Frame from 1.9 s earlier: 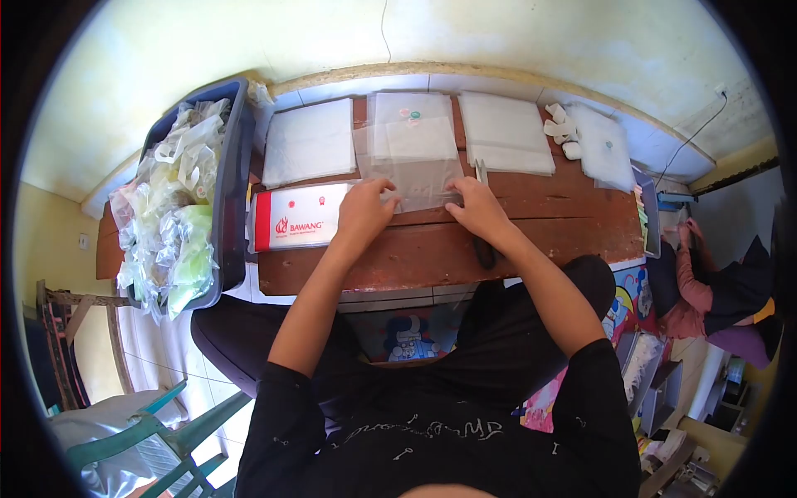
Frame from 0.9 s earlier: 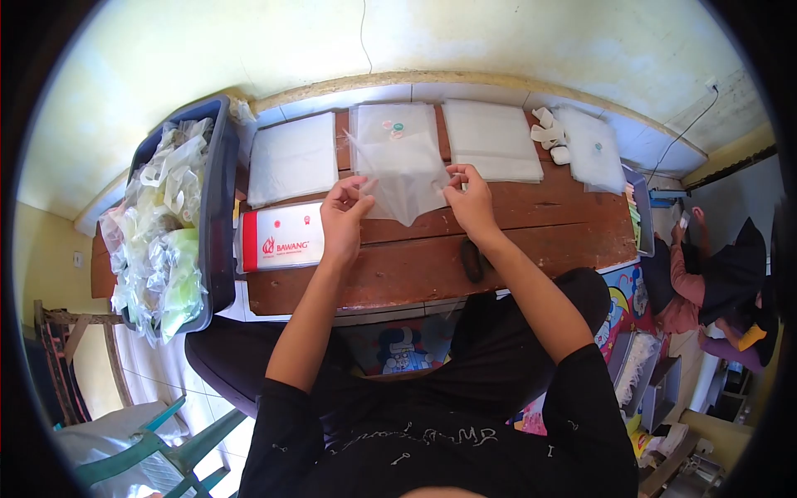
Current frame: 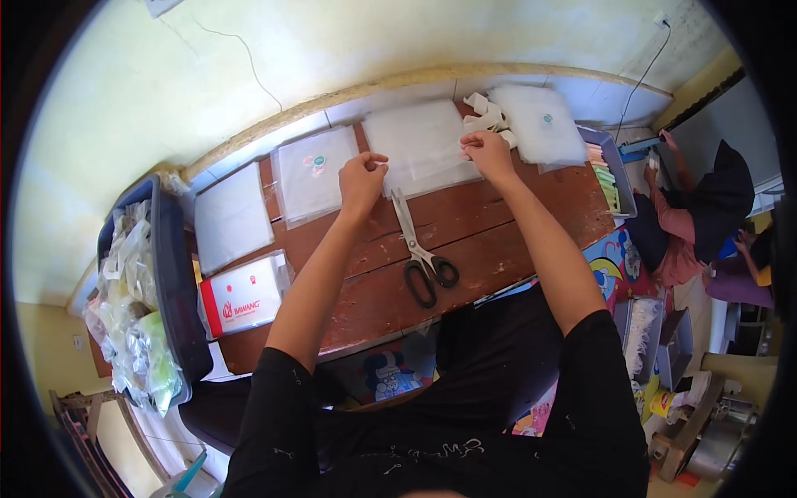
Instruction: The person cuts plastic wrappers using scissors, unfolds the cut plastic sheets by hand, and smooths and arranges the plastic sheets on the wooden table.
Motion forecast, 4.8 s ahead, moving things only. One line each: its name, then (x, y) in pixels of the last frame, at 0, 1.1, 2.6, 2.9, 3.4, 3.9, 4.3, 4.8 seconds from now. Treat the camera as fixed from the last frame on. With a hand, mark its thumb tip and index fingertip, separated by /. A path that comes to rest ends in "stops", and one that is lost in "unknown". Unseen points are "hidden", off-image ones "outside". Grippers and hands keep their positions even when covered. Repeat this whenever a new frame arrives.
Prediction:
left hand: (385, 167)/(385, 160) (398, 216)/(394, 207) (274, 313)/(260, 280) (270, 327)/(256, 269) stops
right hand: (466, 148)/(462, 143) (451, 179)/(454, 172) (298, 291)/(296, 290) (289, 293)/(284, 291) (290, 304)/(275, 299) (280, 299)/(275, 298) stops

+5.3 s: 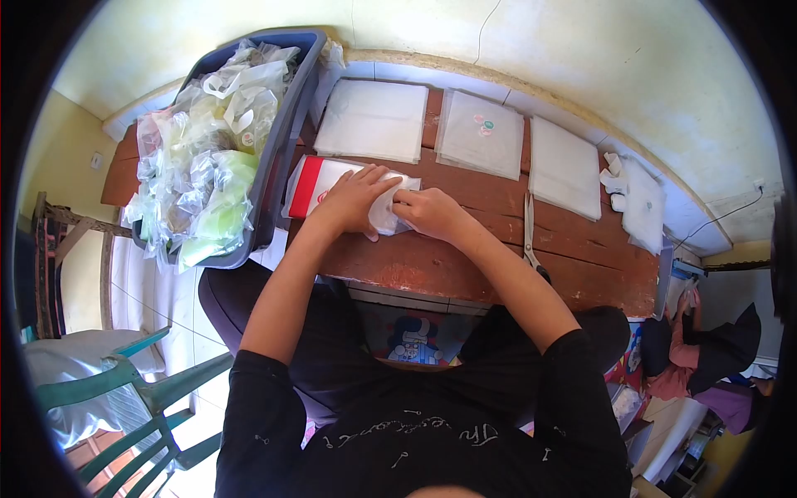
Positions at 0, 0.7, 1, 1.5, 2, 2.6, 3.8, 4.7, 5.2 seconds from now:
clear plastic sheet: hidden hidden hidden (396, 210) (395, 207) (410, 204) (438, 211) (453, 211) (496, 176)
left hand: (369, 238)/(399, 179) (368, 236)/(400, 178) (367, 237)/(399, 177) (369, 237)/(399, 178) (367, 236)/(399, 178) (367, 236)/(399, 178) (420, 220)/(432, 193) stops
right hand: (404, 216)/(399, 211) (420, 209)/(418, 207) (414, 214)/(411, 209) (410, 211)/(409, 206) (410, 208)/(412, 206) (436, 197)/(433, 201) (463, 200)/(463, 200) (491, 193)/(491, 185) (600, 165)/(602, 154)

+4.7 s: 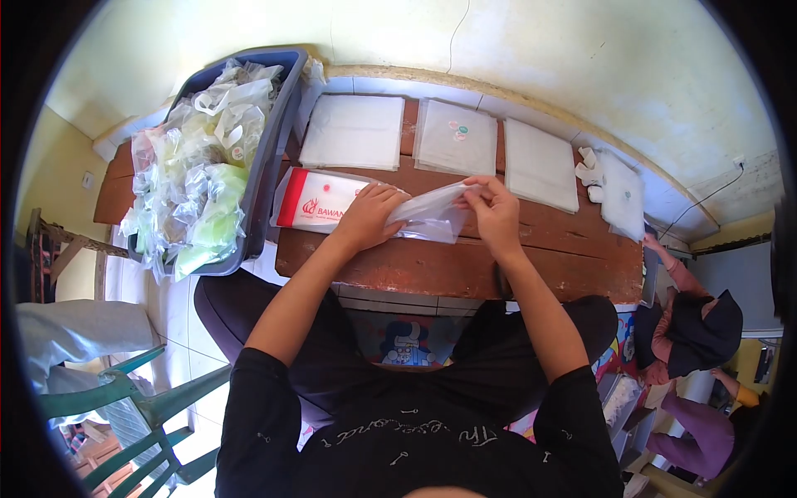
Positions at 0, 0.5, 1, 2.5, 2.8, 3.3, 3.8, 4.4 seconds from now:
clear plastic sheet: (431, 210) (466, 172) (455, 224) (445, 237) (445, 236) (463, 235) stops
left hand: (401, 223)/(408, 199) (406, 224)/(409, 198) (408, 200)/(405, 186) (415, 216)/(408, 201) (414, 204)/(414, 198) (399, 248)/(411, 229) (420, 279)/(446, 258) (428, 267)/(430, 262)
right hand: (466, 191)/(465, 183) (563, 152)/(564, 142) (515, 217)/(516, 204) (494, 236)/(489, 228) (493, 235)/(488, 232) (509, 221)/(504, 215) (512, 224)/(501, 214) (496, 240)/(499, 208)

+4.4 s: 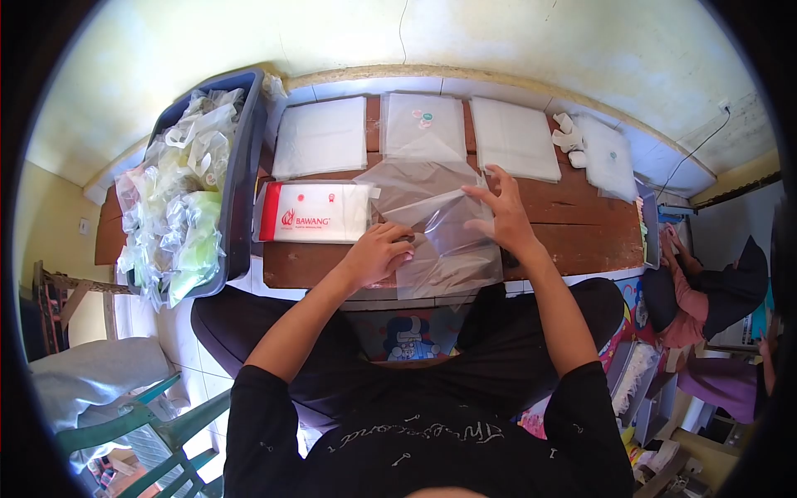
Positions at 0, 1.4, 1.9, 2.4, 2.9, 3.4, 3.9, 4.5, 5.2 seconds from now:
clear plastic sheet: (438, 224) (439, 214) (436, 217) (441, 225) (443, 248) (448, 237) (444, 240) stops
left hand: (406, 259)/(408, 253) (395, 228)/(392, 236) (389, 231)/(389, 237) (395, 241)/(391, 250) (396, 266)/(381, 280) (391, 248)/(387, 260) (395, 265)/(388, 272) (391, 268)/(388, 264) (389, 277)/(387, 263)
right hand: (472, 222)/(468, 188) (479, 214)/(472, 220) (481, 248)/(473, 234) (485, 257)/(484, 256) (484, 297)/(482, 303) (490, 278)/(484, 283) (483, 287)/(475, 288) (480, 293)/(479, 288) (474, 298)/(480, 293)

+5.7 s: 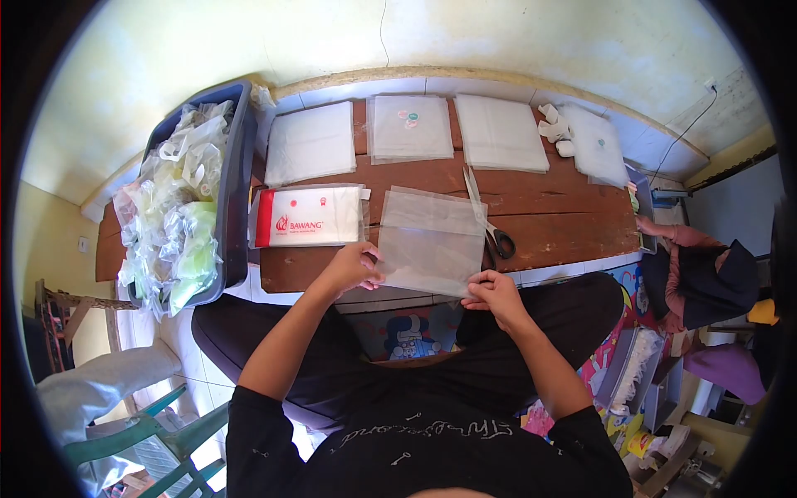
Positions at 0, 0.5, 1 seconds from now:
clear plastic sheet: (431, 240) (431, 228) (426, 165)
left hand: (382, 279)/(381, 262) (383, 265)/(382, 247) (364, 194)/(350, 174)
right hand: (471, 283)/(469, 283) (468, 277)/(473, 262) (493, 193)/(499, 174)

